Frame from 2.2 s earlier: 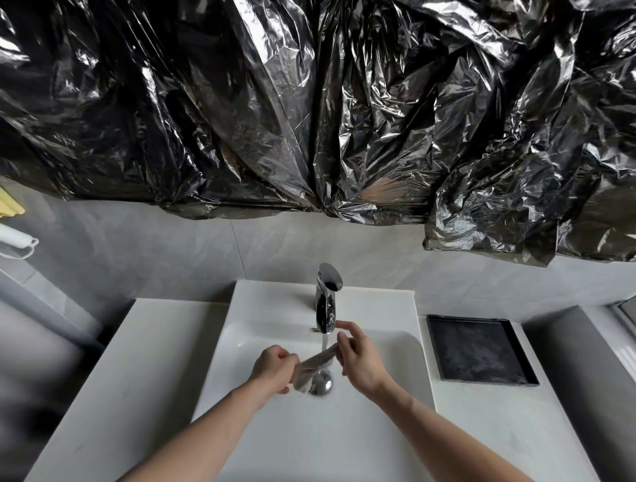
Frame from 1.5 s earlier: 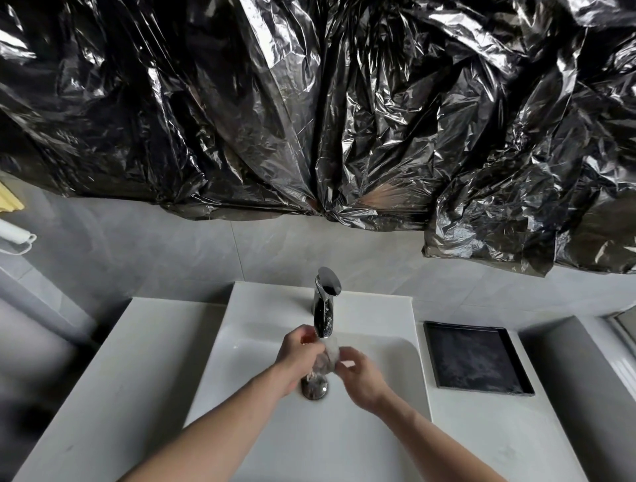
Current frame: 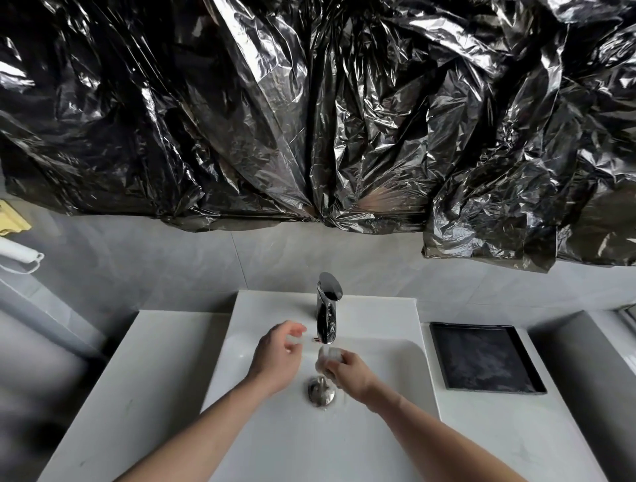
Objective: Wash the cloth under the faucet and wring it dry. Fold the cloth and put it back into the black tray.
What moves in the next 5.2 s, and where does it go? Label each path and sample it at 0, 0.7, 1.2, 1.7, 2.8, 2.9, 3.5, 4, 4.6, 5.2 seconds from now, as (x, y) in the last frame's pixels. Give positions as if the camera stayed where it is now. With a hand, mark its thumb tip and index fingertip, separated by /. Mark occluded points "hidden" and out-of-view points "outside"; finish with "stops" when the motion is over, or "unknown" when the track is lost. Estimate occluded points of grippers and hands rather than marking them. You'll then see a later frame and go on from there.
small grey cloth: (329, 359) (331, 364) (369, 405) (319, 433) (320, 369) (329, 377) (308, 353) (317, 370) (323, 375) (357, 435)
left hand: (296, 344)/(305, 332) (313, 331)/(342, 288) (302, 355)/(339, 310) (289, 459)/(332, 408) (294, 379)/(316, 352) (291, 390)/(335, 362) (289, 344)/(296, 337) (306, 380)/(302, 383) (313, 386)/(311, 389) (340, 440)/(348, 425)
right hand: (330, 370)/(328, 374) (315, 368)/(319, 373) (357, 428)/(363, 420) (303, 469)/(319, 434) (313, 388)/(327, 394) (304, 397)/(318, 400) (324, 363)/(317, 371) (333, 369)/(321, 367) (343, 384)/(330, 384) (369, 451)/(370, 446)

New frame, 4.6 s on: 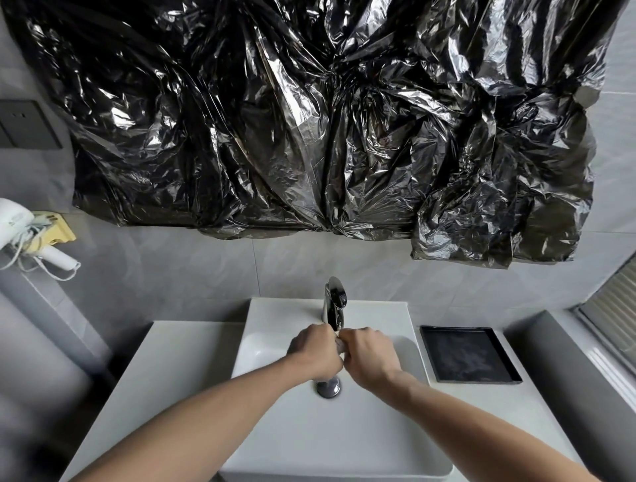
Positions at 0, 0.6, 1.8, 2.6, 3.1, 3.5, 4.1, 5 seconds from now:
small grey cloth: (340, 346) (371, 382) (415, 455) (429, 458) outside outside outside outside
left hand: (332, 355)/(331, 357) (358, 387)/(364, 375) (395, 448)/(388, 442) (397, 430)/(400, 446) outside outside outside outside
right hand: (356, 352)/(346, 353) (381, 390)/(381, 391) (423, 453)/(446, 450) (476, 457)/(467, 440) outside outside outside outside

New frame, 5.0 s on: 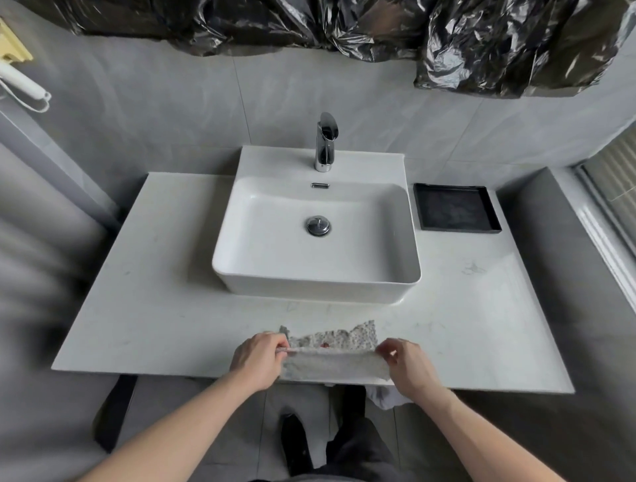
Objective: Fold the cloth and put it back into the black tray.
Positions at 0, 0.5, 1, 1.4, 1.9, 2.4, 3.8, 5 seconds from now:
small grey cloth: (332, 356) (332, 348) (318, 347) (292, 350) (295, 355) (332, 344) (492, 261) (455, 200)
left hand: (286, 349)/(286, 349) (292, 379)/(307, 355) (286, 376)/(302, 349) (268, 396)/(277, 376) (261, 398)/(271, 384) (312, 351)/(319, 346) (469, 249)/(464, 243) (439, 223)/(443, 205)
right hand: (388, 356)/(376, 355) (373, 346)/(382, 327) (358, 336)/(359, 340) (288, 356)/(291, 339) (316, 356)/(320, 356) (355, 352)/(354, 339) (514, 258)/(509, 249) (464, 215)/(464, 202)

